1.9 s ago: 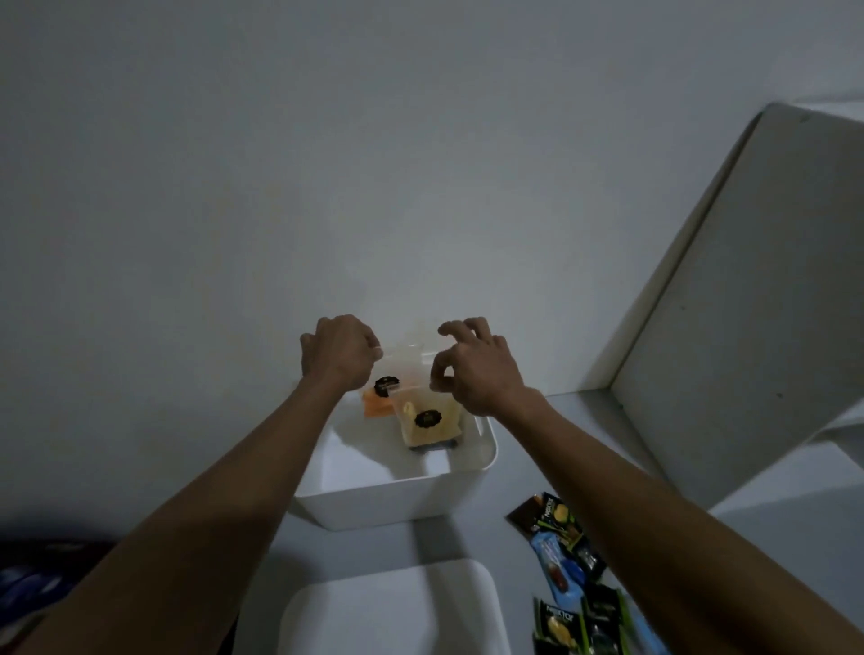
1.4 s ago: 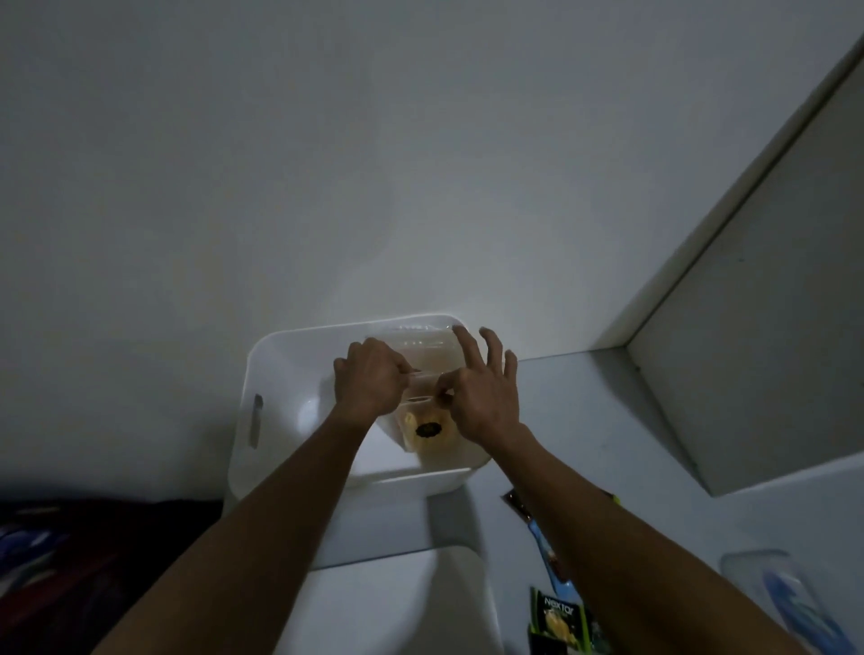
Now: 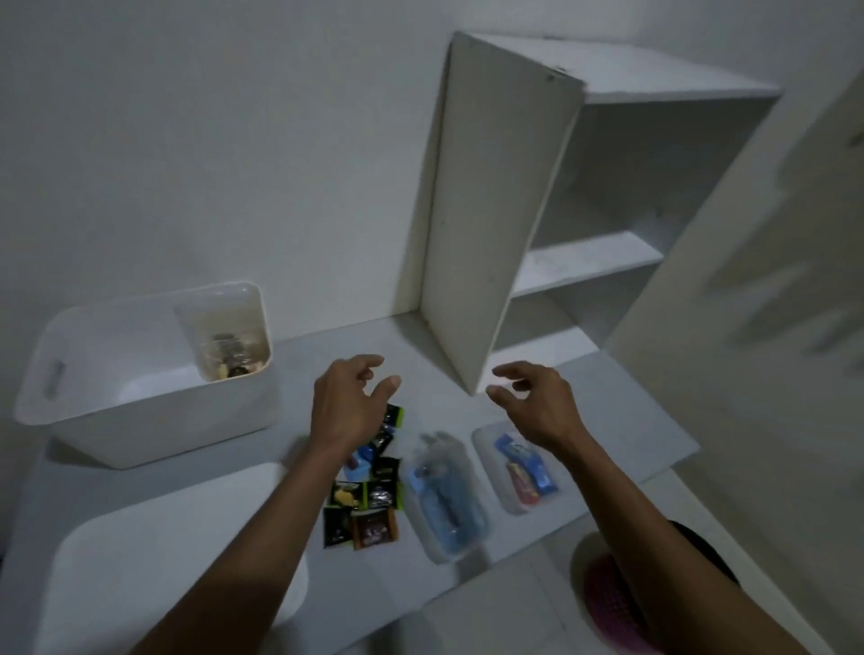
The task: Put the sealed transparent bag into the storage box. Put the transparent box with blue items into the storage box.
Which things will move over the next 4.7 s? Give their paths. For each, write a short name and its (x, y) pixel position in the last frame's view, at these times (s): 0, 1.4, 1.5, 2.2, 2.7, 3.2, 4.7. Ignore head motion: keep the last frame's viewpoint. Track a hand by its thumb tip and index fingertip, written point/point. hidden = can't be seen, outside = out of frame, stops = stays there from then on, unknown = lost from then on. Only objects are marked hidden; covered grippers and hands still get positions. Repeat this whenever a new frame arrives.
clear box with blue and red snack bars: (518, 466) (533, 447) (529, 441) (455, 477) (450, 477) (384, 500) (86, 342)
clear box with light blue packets: (444, 502) (444, 502) (444, 502) hidden hidden (410, 562) (113, 395)
left hand: (396, 377)/(380, 359) (536, 455)/(506, 435) (532, 452)/(493, 433) (454, 486)/(418, 474) (456, 486)/(412, 471) (391, 507)/(331, 497) (74, 343)/(40, 315)
right hand: (489, 390)/(493, 375) (551, 448)/(554, 423) (550, 445)/(551, 418) (478, 482)/(475, 449) (471, 475)/(473, 441) (407, 496)/(403, 454) (107, 320)/(135, 300)

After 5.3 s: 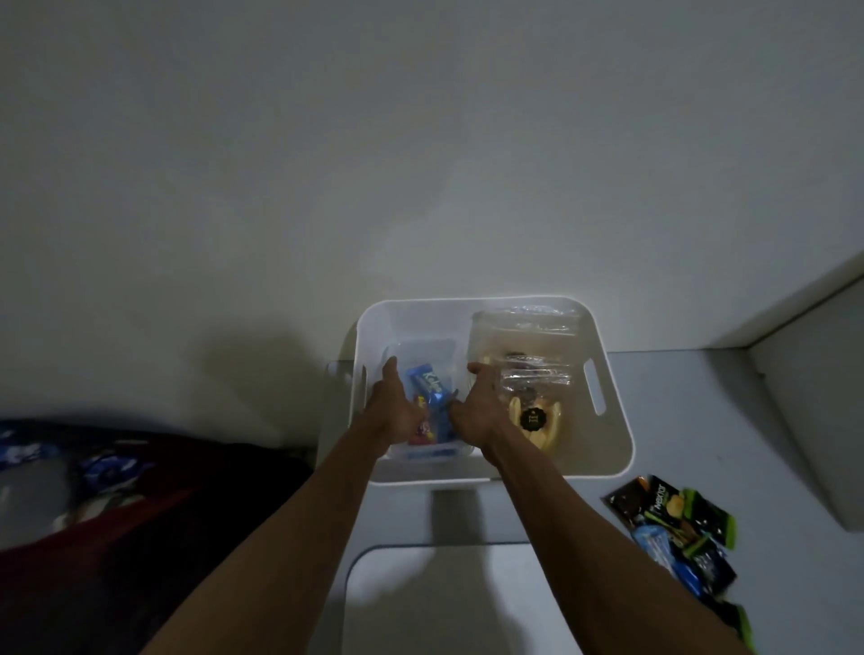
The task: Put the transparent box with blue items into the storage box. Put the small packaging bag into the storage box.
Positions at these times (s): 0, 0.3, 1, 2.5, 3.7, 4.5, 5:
black, green and orange snack packets: hidden hidden hidden (639, 619) (664, 639) (637, 617) (546, 455)
black and green snack packets: (732, 621) (732, 621) hidden (740, 640) (770, 644) (818, 650) (778, 504)
left hand: (424, 406)/(395, 359) (414, 353)/(416, 363) (441, 422)/(405, 366) outside/(664, 637) outside/(698, 645) outside/(708, 640) (688, 514)/(633, 491)
right hand: (443, 402)/(469, 367) (436, 405)/(466, 365) (478, 424)/(507, 367) outside/(712, 595) (758, 637)/(763, 602) (793, 644)/(809, 589) (757, 499)/(793, 420)

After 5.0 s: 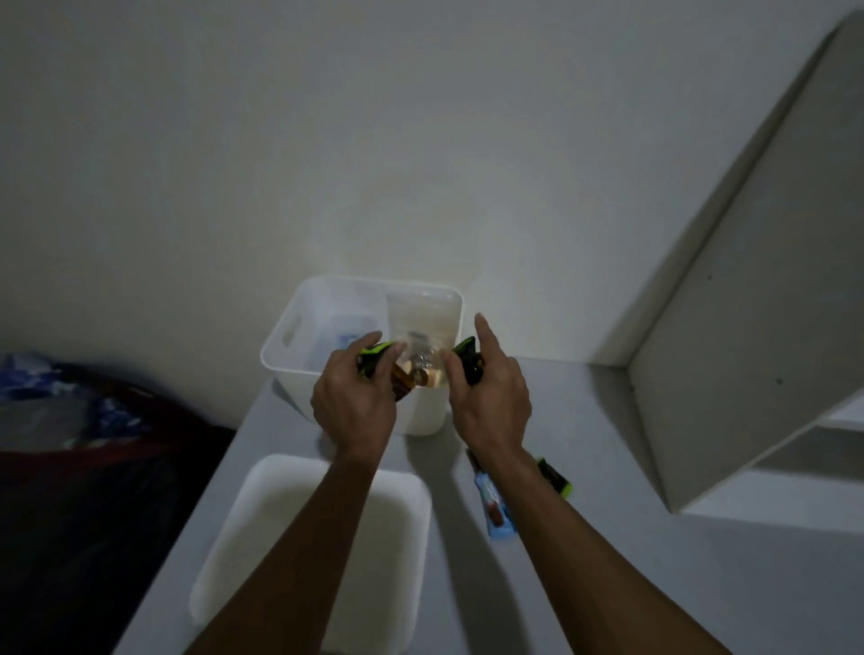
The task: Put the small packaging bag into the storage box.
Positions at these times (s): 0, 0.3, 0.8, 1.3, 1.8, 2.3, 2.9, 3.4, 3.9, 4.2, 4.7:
black, green and orange snack packets: (383, 365) (379, 332) (385, 356) (390, 378) (390, 378) (390, 378) (390, 378) (390, 378) hidden hidden hidden
black and green snack packets: (467, 359) (419, 328) hidden hidden hidden hidden hidden hidden hidden hidden hidden
brown, black and light blue snack packets: (491, 502) (491, 502) (491, 502) (491, 502) (516, 462) (508, 474) (513, 479) (471, 423) (382, 318) hidden hidden
black, gold and blue snack packets: (553, 478) (553, 478) (553, 478) (553, 478) (549, 479) (555, 483) (547, 475) (521, 424) (421, 316) hidden hidden
left hand: (398, 343)/(378, 335) (377, 300)/(367, 302) (393, 315)/(388, 325) (479, 405)/(478, 393) (517, 470)/(520, 459) (527, 479)/(511, 481) (533, 470)/(516, 459) (489, 398)/(482, 404) (391, 285)/(389, 302) (387, 300)/(391, 318) (346, 367)/(328, 345)
right hand: (449, 350)/(484, 313) (404, 315)/(434, 298) (442, 324)/(454, 316) (563, 429)/(580, 420) (522, 493)/(537, 471) (551, 485)/(566, 479) (548, 476)/(558, 464) (513, 420)/(525, 405) (418, 312)/(427, 299) (418, 333)/(429, 319) (412, 370)/(439, 346)

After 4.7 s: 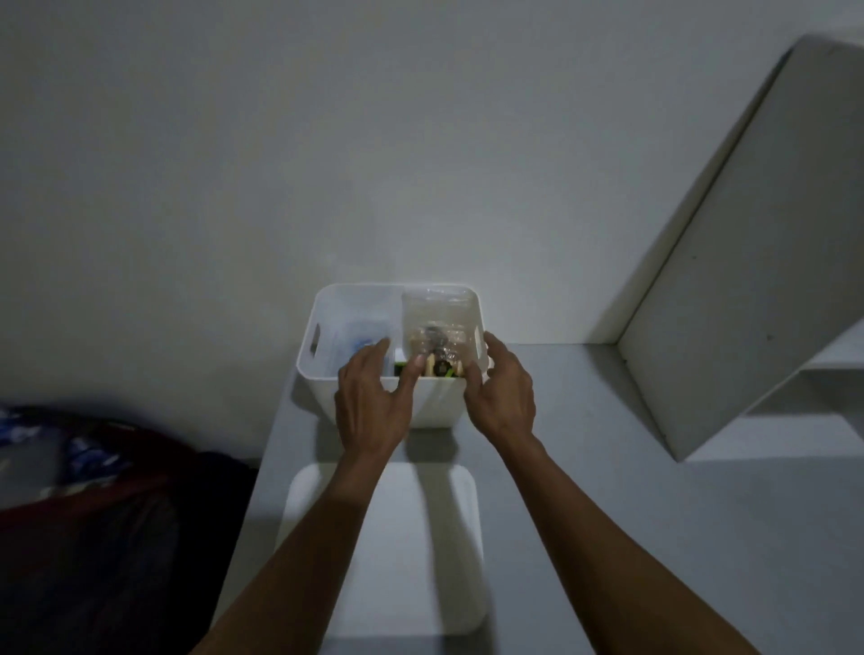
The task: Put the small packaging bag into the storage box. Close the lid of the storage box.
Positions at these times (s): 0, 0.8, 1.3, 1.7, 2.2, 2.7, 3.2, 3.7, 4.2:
white storage box lid: (385, 547) (379, 548) (376, 566) (357, 538) (371, 383) (387, 327) (392, 321) stops
left hand: (416, 357)/(386, 340) (319, 566)/(275, 542) (330, 590)/(278, 565) (305, 575)/(236, 521) (327, 415)/(264, 378) (359, 360)/(313, 334) (367, 348)/(315, 325) (364, 345)/(312, 331) (363, 332)/(315, 314)
right hand: (471, 355)/(487, 331) (451, 567)/(486, 539) (441, 590)/(491, 561) (442, 570)/(497, 582) (441, 402)/(498, 397) (439, 338)/(494, 328) (445, 332)/(491, 324) (452, 330)/(491, 322) (462, 331)/(497, 313)

